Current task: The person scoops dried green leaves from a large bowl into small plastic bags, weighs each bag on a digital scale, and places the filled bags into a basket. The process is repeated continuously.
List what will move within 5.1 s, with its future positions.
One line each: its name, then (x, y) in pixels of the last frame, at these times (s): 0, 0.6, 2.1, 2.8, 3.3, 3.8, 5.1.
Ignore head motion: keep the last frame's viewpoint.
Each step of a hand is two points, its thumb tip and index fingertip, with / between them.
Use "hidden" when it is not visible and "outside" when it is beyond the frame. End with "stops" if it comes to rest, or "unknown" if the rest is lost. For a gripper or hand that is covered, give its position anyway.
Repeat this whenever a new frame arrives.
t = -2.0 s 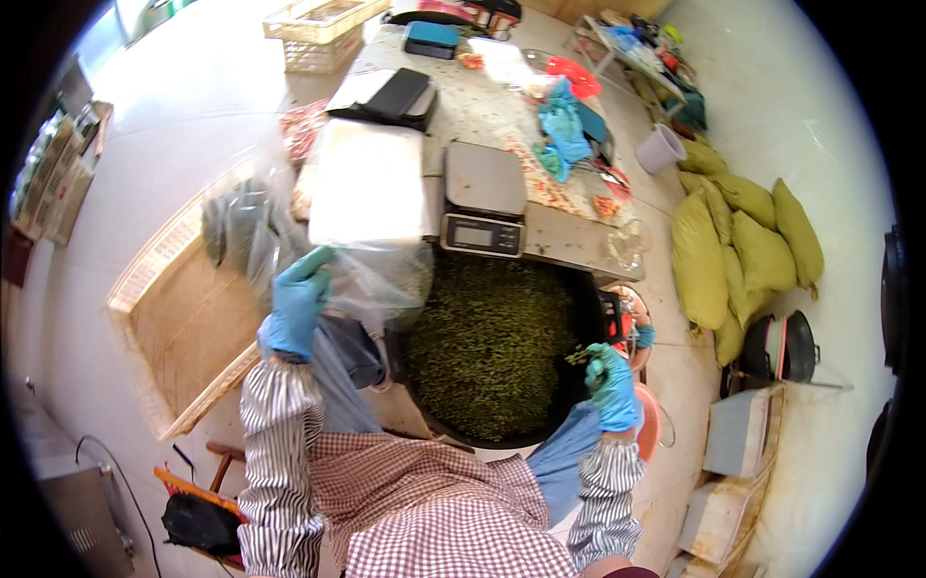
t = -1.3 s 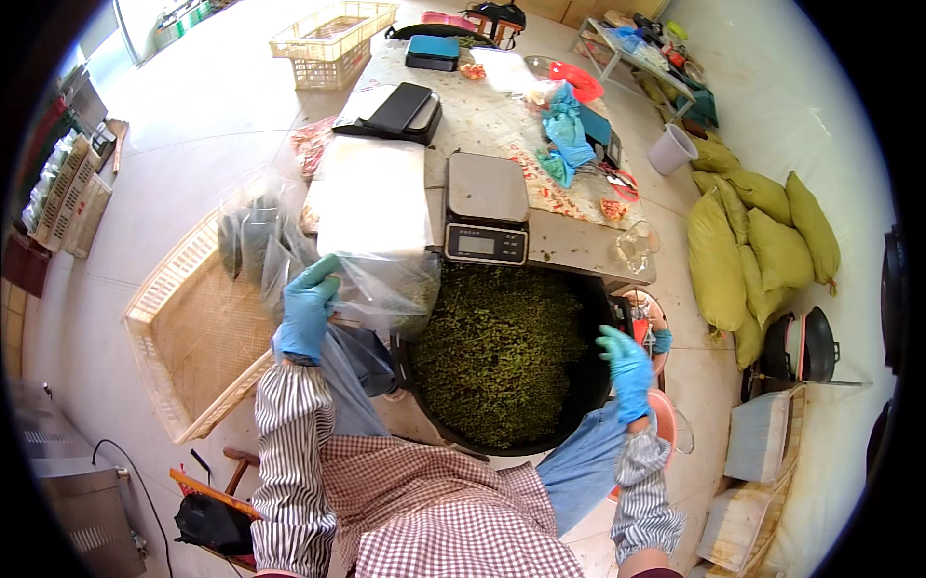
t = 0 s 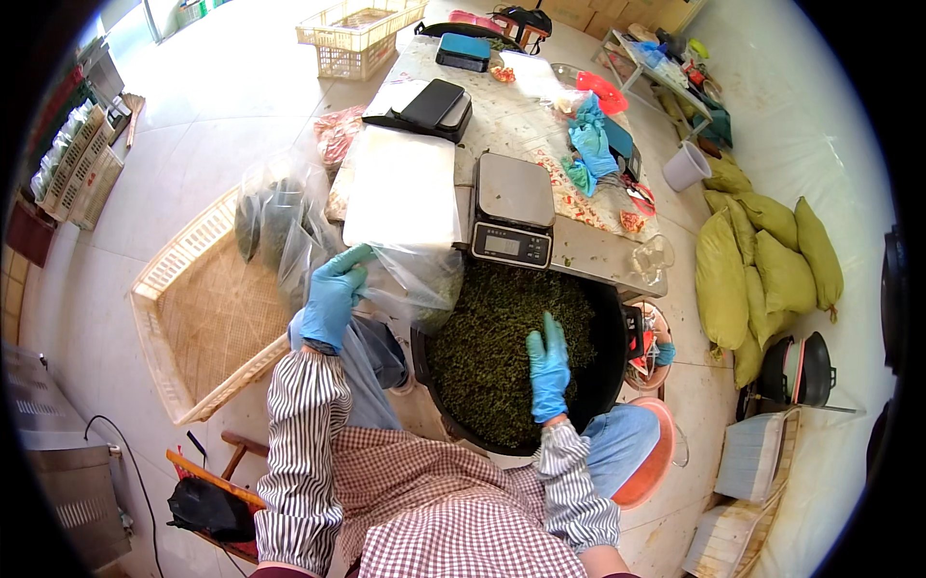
clear plastic bag: (409, 285) (397, 288) (489, 310) (517, 320) (501, 313) (472, 333) (505, 315)
left hand: (364, 271)/(368, 250) (366, 273)/(369, 245) (523, 328)/(539, 287) (504, 338)/(519, 282) (473, 316)/(501, 280) (483, 303)/(484, 271) (481, 323)/(503, 277)
right hand: (524, 337)/(546, 315) (444, 355)/(450, 297) (582, 297)/(565, 292) (548, 323)/(533, 307) (543, 297)/(533, 271) (495, 311)/(486, 298) (561, 322)/(547, 290)

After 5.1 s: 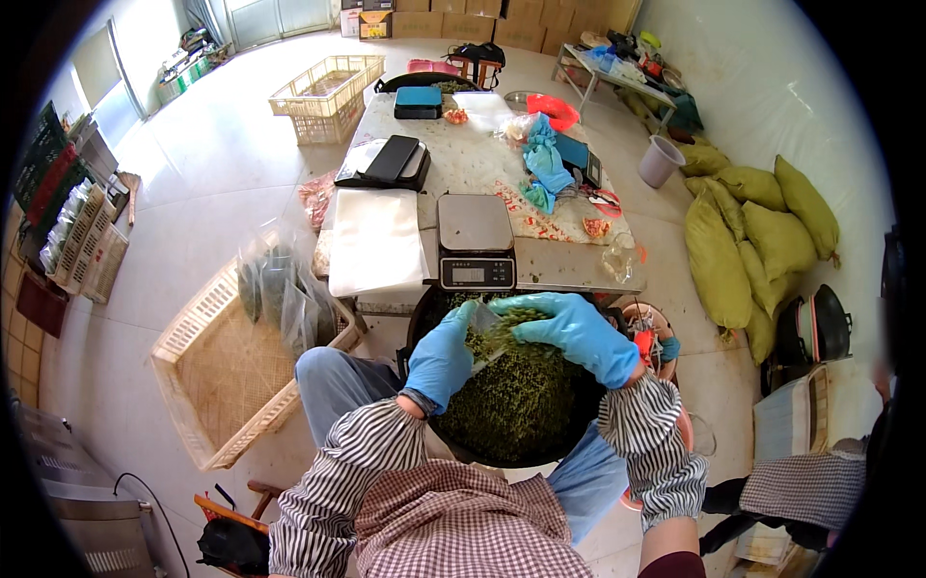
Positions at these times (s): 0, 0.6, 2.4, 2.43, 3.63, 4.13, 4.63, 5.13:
clear plastic bag: (486, 338) (483, 338) (479, 223) (479, 223) (496, 273) (529, 383) (530, 385) (524, 365)
clear plastic measuring cup: (621, 259) (621, 259) (621, 259) (621, 259) (623, 263) (592, 342) (588, 351) (602, 309)
left hand: (456, 346)/(470, 302) (462, 349)/(477, 309) (421, 363)/(428, 349) (421, 362)/(428, 349) (498, 215)/(520, 218) (508, 371)/(533, 350) (506, 372)/(531, 347) (521, 320)/(534, 310)
right hand: (518, 331)/(502, 305) (493, 364)/(485, 344) (508, 413)/(508, 408) (506, 412)/(507, 408) (629, 281)/(622, 284) (610, 365)/(617, 363) (603, 381)/(612, 382) (628, 322)/(620, 332)

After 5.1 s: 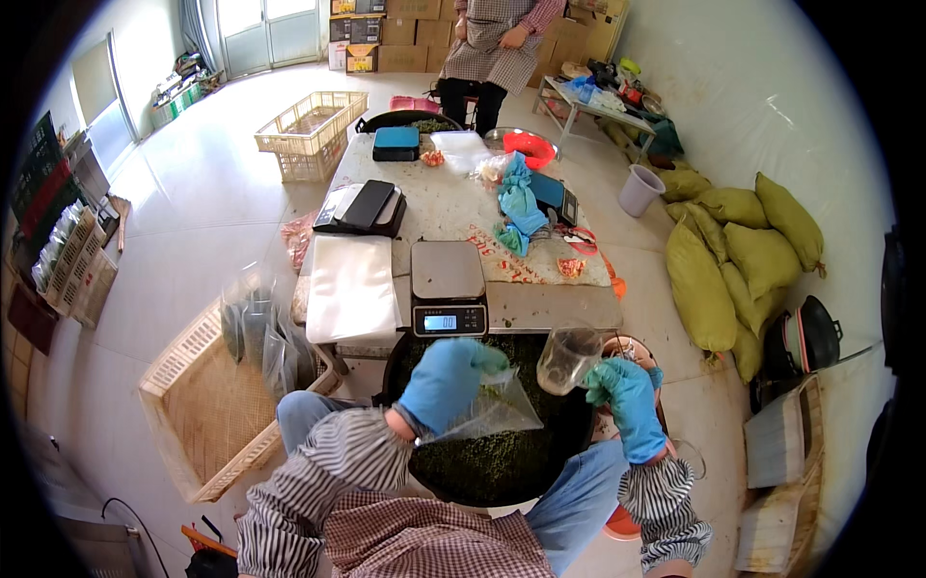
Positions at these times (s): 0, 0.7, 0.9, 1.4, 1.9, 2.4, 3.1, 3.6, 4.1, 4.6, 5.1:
clear plastic bag: (495, 410) (454, 250) stops
clear plastic measuring cup: (567, 358) (588, 302) stops
left hand: (490, 369)/(503, 359) (467, 267)/(485, 267) (436, 288)/(454, 277) (399, 397)/(408, 389) stops
right hand: (599, 365)/(591, 375) (588, 315)/(585, 314) (580, 343)/(582, 336) (496, 410)/(499, 401) (497, 288)/(509, 276) (473, 285)/(476, 266) (520, 302)/(510, 299) (520, 366)/(514, 363) (491, 275)/(492, 259) (503, 298)/(510, 293) (483, 292)/(497, 280)

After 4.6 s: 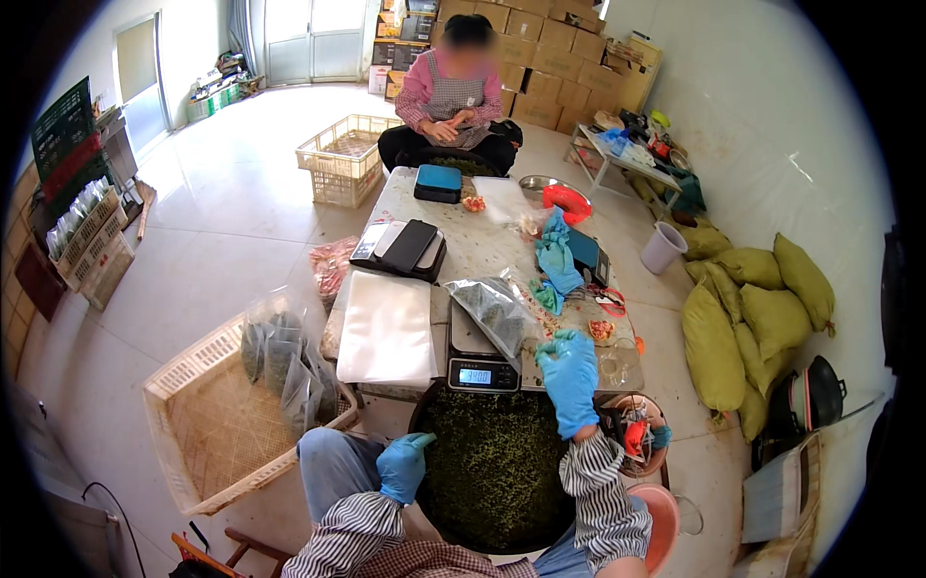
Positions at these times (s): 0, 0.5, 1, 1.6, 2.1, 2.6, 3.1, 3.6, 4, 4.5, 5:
clear plastic bag: (495, 311) (495, 311) (495, 311) (495, 311) (495, 311) (495, 311) (495, 311) (495, 311) (501, 337) (526, 472) (515, 492)
left hand: (419, 445)/(433, 436) (418, 445)/(433, 435) (421, 444)/(432, 436) (419, 444)/(432, 436) (493, 407)/(496, 390) (491, 430)/(501, 416) (493, 467)/(503, 459) (500, 482)/(496, 466) (477, 480)/(435, 433) (499, 503)/(480, 461) (492, 499)/(486, 463)
right hand: (540, 359)/(546, 354) (518, 348)/(532, 338) (551, 363)/(559, 357) (559, 377)/(564, 369) (531, 401)/(534, 391) (537, 359)/(543, 345) (499, 482)/(501, 467) (504, 409)/(517, 383) (528, 353)/(536, 349) (482, 497)/(484, 499) (480, 518)/(490, 500)

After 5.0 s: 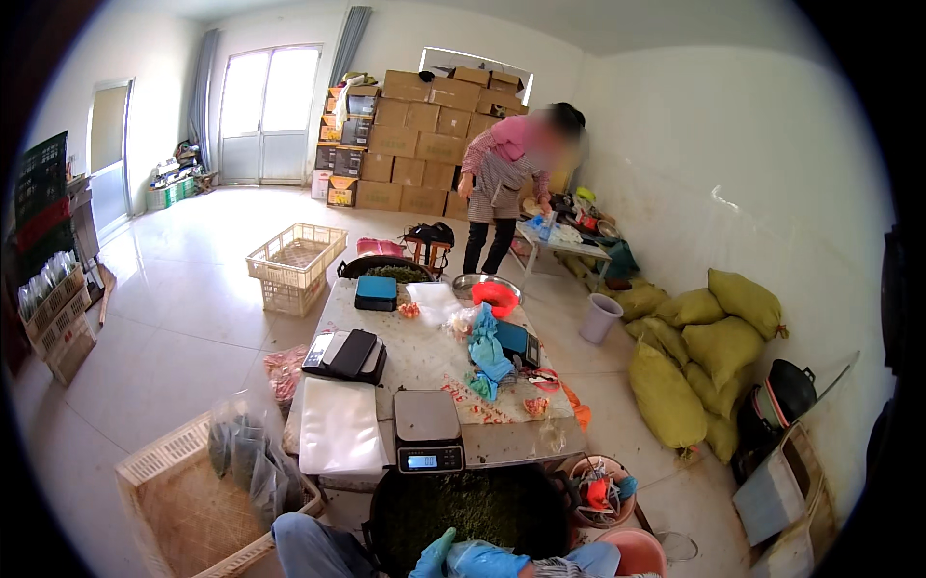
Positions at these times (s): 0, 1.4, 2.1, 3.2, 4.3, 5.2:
clear plastic bag: (477, 553) (207, 472) (231, 470) hidden hidden hidden
clear plastic bag: hidden (330, 429) (341, 423) (332, 434) (408, 524) (346, 500)
left hand: (460, 564)/(447, 534) (216, 471)/(204, 473) (333, 467)/(335, 453) (314, 442)/(304, 450) (410, 548)/(409, 551) (345, 514)/(347, 509)
right hand: outside/(456, 564) (461, 554)/(454, 548) (448, 573)/(443, 566) outside/(473, 559) (448, 551)/(448, 534) (573, 503)/(568, 495)

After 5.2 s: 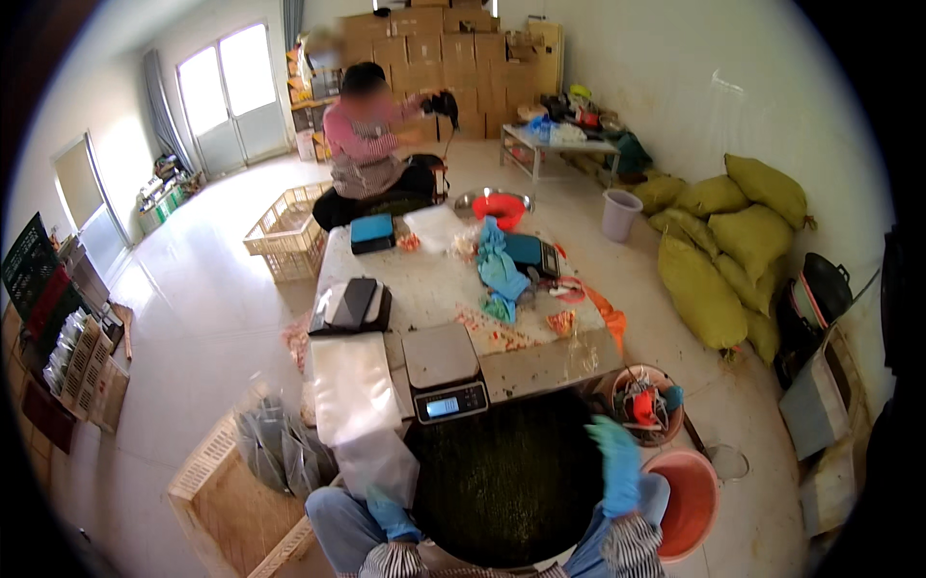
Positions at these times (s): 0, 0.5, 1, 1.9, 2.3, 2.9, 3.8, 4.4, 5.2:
right hand: (610, 435)/(604, 426) (508, 412)/(515, 406) (510, 409)/(515, 397) (472, 429)/(480, 425) (474, 493)/(484, 473) (538, 489)/(529, 467) (580, 477)/(577, 467) (562, 456)/(565, 446) (458, 464)/(460, 449)

